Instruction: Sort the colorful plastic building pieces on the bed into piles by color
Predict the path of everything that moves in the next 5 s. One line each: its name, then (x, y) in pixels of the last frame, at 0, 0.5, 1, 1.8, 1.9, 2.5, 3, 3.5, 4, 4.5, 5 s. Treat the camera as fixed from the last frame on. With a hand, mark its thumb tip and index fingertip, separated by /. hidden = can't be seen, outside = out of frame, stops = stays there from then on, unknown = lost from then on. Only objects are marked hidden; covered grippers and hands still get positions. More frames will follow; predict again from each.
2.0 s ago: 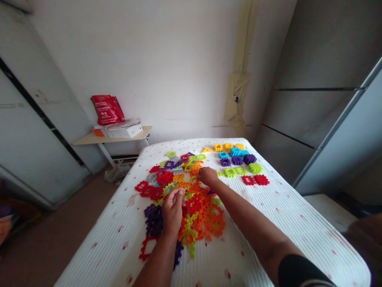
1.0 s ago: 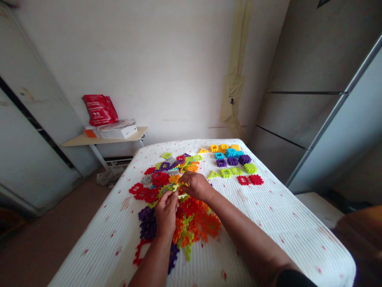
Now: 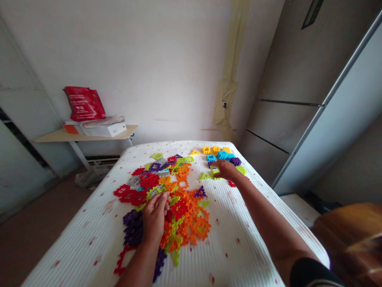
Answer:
lime green square frame piece: hidden hidden hidden hidden hidden (169, 186) (167, 188) (169, 185) (165, 192) (169, 190) (224, 165)
left hand: (166, 193)/(169, 195) (167, 194)/(168, 195) (166, 194)/(169, 194) (161, 197)/(157, 192) (161, 197)/(156, 192) (161, 196)/(157, 190) (161, 195)/(158, 190) (162, 195)/(158, 190) (162, 194)/(160, 191) (165, 194)/(164, 193) (165, 194)/(166, 193)
right hand: (214, 176)/(211, 166) (219, 179)/(213, 169) (218, 179)/(213, 170) (180, 183)/(177, 183) (177, 188)/(176, 184) (177, 181)/(175, 181) (176, 185)/(173, 182) (175, 181)/(175, 183) (172, 185)/(170, 186) (172, 200)/(167, 189) (225, 173)/(219, 162)

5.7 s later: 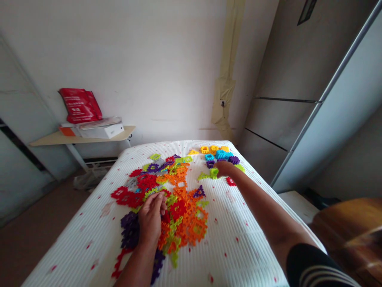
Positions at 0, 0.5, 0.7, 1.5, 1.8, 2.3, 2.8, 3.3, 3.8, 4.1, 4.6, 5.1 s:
lime green window piece: hidden hidden hidden hidden (165, 174) (164, 193) (168, 190) (166, 189) (173, 191) (175, 191) (190, 176) (224, 169)
lime green window piece: hidden hidden hidden hidden (166, 175) (165, 194) (166, 191) (166, 191) (167, 193) (168, 193) stops
left hand: (162, 195)/(163, 194) (159, 195)/(160, 193) (154, 196)/(150, 191) (152, 196)/(147, 191) (155, 196)/(152, 190) (162, 195)/(160, 188) (163, 196)/(159, 190) (162, 195)/(161, 189) (161, 196)/(160, 192) stops
right hand: (219, 177)/(213, 170) (217, 176)/(210, 166) (198, 172)/(193, 167) (166, 177)/(165, 177) (174, 174)/(175, 178) (172, 190)/(174, 193) (170, 200)/(171, 187) (170, 195)/(172, 193) (177, 199)/(172, 182) (177, 201)/(171, 183) (195, 185)/(188, 171) (230, 175)/(224, 167)

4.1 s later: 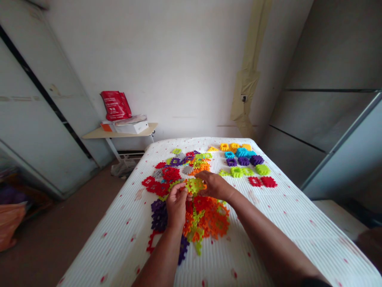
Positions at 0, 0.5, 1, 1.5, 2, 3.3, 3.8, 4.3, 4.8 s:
lime green window piece: (200, 185) (215, 172) (247, 168) (246, 169) (245, 169) (249, 170) (249, 170) hidden hidden
lime green window piece: (192, 186) (195, 186) (195, 186) (195, 186) (195, 186) (196, 186) (219, 175) (235, 171) (246, 168)
left hand: (187, 188)/(185, 185) (188, 188)/(185, 184) (188, 188)/(185, 185) (189, 188)/(185, 184) (188, 188)/(185, 185) (191, 189)/(188, 185) stops
right hand: (200, 194)/(194, 177) (217, 180)/(211, 166) (254, 174)/(246, 166) (253, 174)/(246, 167) (253, 175)/(245, 168) (194, 195)/(198, 184) (222, 181)/(217, 170) unknown

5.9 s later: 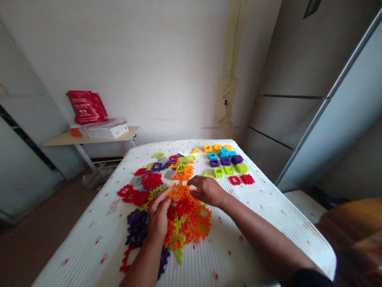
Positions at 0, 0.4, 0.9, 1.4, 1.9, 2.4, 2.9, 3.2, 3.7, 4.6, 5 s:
orange window piece: (178, 192) (177, 187) (180, 194) (181, 199) (182, 200) (187, 193) (251, 190) stops
left hand: (169, 197)/(170, 188) (173, 194)/(171, 190) (172, 195)/(167, 185) (176, 196)/(168, 184) stops
right hand: (193, 192)/(187, 186) (196, 187)/(191, 186) (195, 193)/(188, 189) (184, 210)/(179, 194) (183, 210)/(178, 192) (191, 204)/(184, 187) (255, 195)/(244, 187) (258, 196)/(251, 190) (253, 195)/(250, 188) (254, 187)/(255, 174) (254, 187)/(254, 175)

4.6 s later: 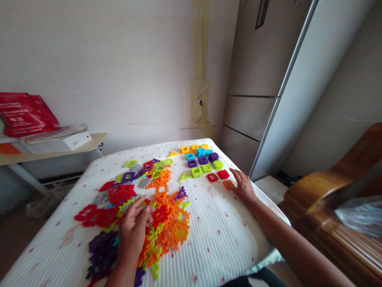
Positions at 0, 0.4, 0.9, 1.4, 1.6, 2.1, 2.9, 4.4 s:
left hand: (150, 207)/(145, 196) (151, 206)/(145, 196) (150, 206)/(145, 196) (136, 210)/(137, 202) (131, 211)/(133, 203) (133, 211)/(136, 204) (124, 210)/(129, 204) (67, 263)/(80, 256)
right hand: (228, 181)/(229, 169) (228, 181)/(228, 170) (228, 181)/(228, 174) (233, 180)/(233, 184) (232, 181)/(235, 188) (230, 183)/(234, 189) (229, 184)/(233, 190) (228, 187)/(231, 190)

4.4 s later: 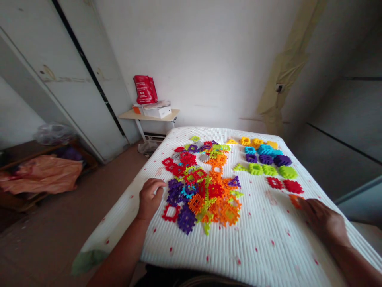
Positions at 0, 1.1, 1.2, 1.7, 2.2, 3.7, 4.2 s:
light blue square frame piece: (188, 191) (193, 187) (192, 186) (206, 174) (219, 165) (247, 147) (250, 145)
left hand: (162, 186)/(167, 186) (186, 191)/(191, 191) (185, 190)/(191, 190) (201, 180)/(203, 179) (215, 170)/(219, 169) (214, 145)/(218, 147) (216, 150)/(220, 146)
right hand: (302, 204)/(304, 209) (300, 203)/(301, 209) (300, 203)/(302, 210) (280, 189)/(280, 193) (221, 178)/(220, 161) (248, 151)/(242, 145) (230, 178)/(232, 183)

